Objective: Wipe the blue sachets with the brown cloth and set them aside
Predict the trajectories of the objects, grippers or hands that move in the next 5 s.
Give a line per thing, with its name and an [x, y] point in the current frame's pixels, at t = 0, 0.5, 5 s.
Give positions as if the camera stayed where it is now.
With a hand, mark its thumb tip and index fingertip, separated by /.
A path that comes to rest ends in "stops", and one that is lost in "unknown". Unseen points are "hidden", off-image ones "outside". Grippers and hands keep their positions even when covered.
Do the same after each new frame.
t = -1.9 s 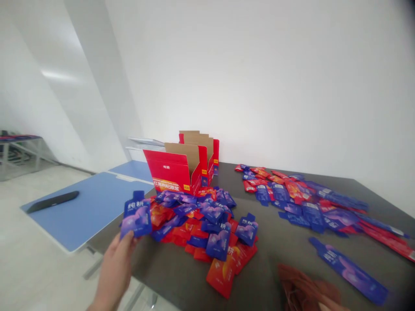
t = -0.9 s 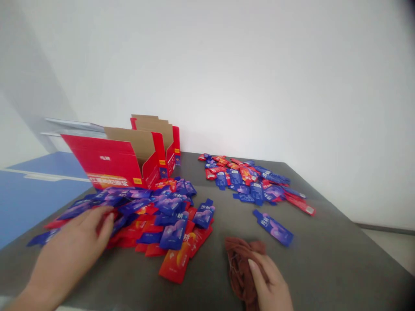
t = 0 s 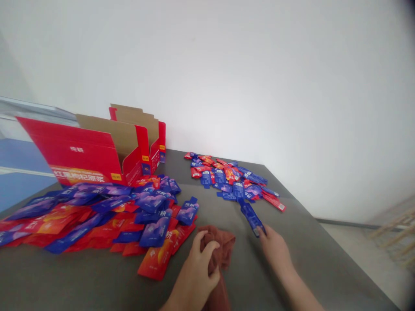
brown cloth: [219, 259] [216, 238] [216, 238]
blue sachet: [253, 219] [215, 248] hidden
left hand: [210, 266]/[220, 246] [201, 246]/[213, 244] unknown
right hand: [256, 226]/[254, 230] [226, 255]/[217, 270] [233, 220]/[233, 209]

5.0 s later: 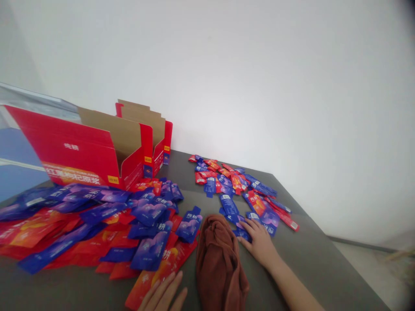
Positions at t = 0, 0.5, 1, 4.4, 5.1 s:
brown cloth: [219, 263] [219, 263] [221, 253] hidden [211, 285]
blue sachet: [241, 226] [262, 234] outside [23, 212] [23, 212]
blue sachet: hidden [261, 254] [261, 254] [261, 254] [256, 240]
right hand: [240, 237]/[239, 223] [266, 240]/[260, 240] [231, 305]/[225, 292] unknown

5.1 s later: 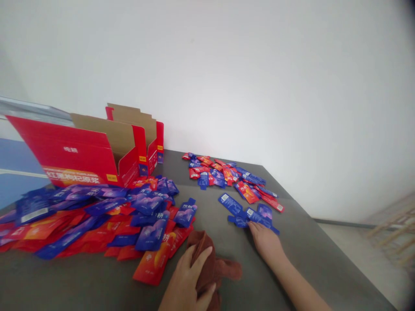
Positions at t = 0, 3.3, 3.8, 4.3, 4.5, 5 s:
brown cloth: [209, 266] [223, 254] [223, 254] [221, 258] [211, 263] [225, 262]
blue sachet: [245, 222] [32, 210] [37, 207] [23, 211] hidden hidden
left hand: [202, 284]/[208, 250] [35, 207]/[26, 208] [43, 201]/[34, 203] [107, 221]/[112, 207] [200, 289]/[213, 265] [219, 291]/[235, 270]

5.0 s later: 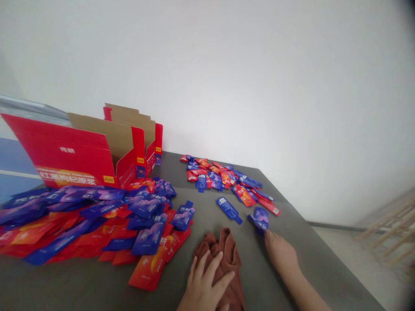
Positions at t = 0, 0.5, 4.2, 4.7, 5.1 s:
brown cloth: [222, 266] [216, 257] hidden [211, 252] [218, 255]
blue sachet: [259, 223] [225, 310] [134, 183] hidden hidden
left hand: [215, 297]/[232, 274] [218, 274]/[236, 290] [140, 186]/[137, 182] [184, 269]/[202, 245] unknown
right hand: [267, 239]/[264, 237] [232, 286]/[234, 306] unknown

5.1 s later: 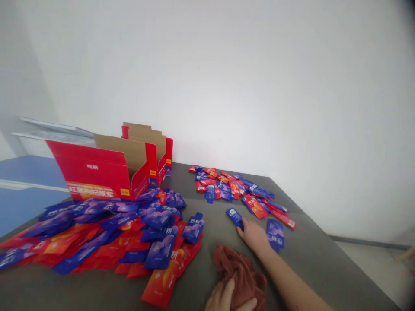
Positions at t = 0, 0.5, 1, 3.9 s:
brown cloth: [230, 270] [239, 274] [239, 274] [235, 275]
blue sachet: [235, 218] [244, 221] [223, 309] hidden
right hand: [237, 227]/[240, 220] [253, 219]/[248, 220] [231, 253]/[224, 245] [242, 269]/[237, 258]

